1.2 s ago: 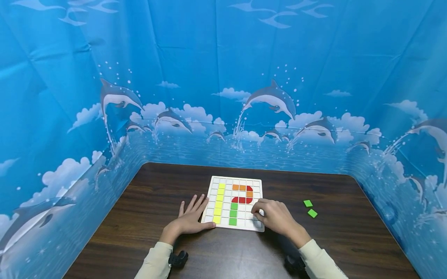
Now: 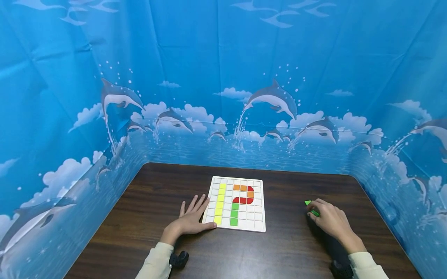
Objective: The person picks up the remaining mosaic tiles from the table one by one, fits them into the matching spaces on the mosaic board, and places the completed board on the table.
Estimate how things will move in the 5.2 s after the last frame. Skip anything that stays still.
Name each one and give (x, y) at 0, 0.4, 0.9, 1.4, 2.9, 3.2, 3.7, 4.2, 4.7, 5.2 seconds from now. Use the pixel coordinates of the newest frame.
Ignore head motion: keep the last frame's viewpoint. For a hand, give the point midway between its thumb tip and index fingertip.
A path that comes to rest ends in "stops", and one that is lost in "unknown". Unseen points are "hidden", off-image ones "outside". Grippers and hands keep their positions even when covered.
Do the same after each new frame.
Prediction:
green square mosaic tile: (314, 213) (314, 214) (314, 214) (308, 212) (254, 215) (247, 216) (241, 221) stops
right hand: (302, 214) (308, 216) (308, 217) (301, 215) (249, 217) (243, 220) (238, 225) (238, 228) (239, 230) (240, 226)

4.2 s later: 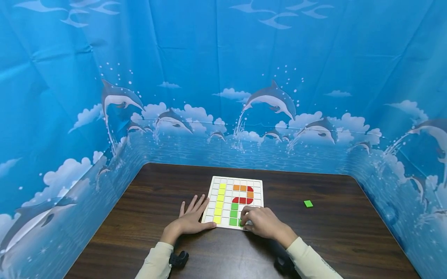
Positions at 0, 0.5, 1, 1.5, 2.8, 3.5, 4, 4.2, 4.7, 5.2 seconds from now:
green square mosaic tile: (308, 204) (308, 204) (308, 204) (308, 204) (308, 205) (307, 205) (302, 205) (298, 206) (287, 208) (271, 209)
right hand: (237, 228) (238, 229) (239, 226) (258, 213) (304, 207) (304, 209) (297, 209) (294, 209) (283, 211) (267, 213)

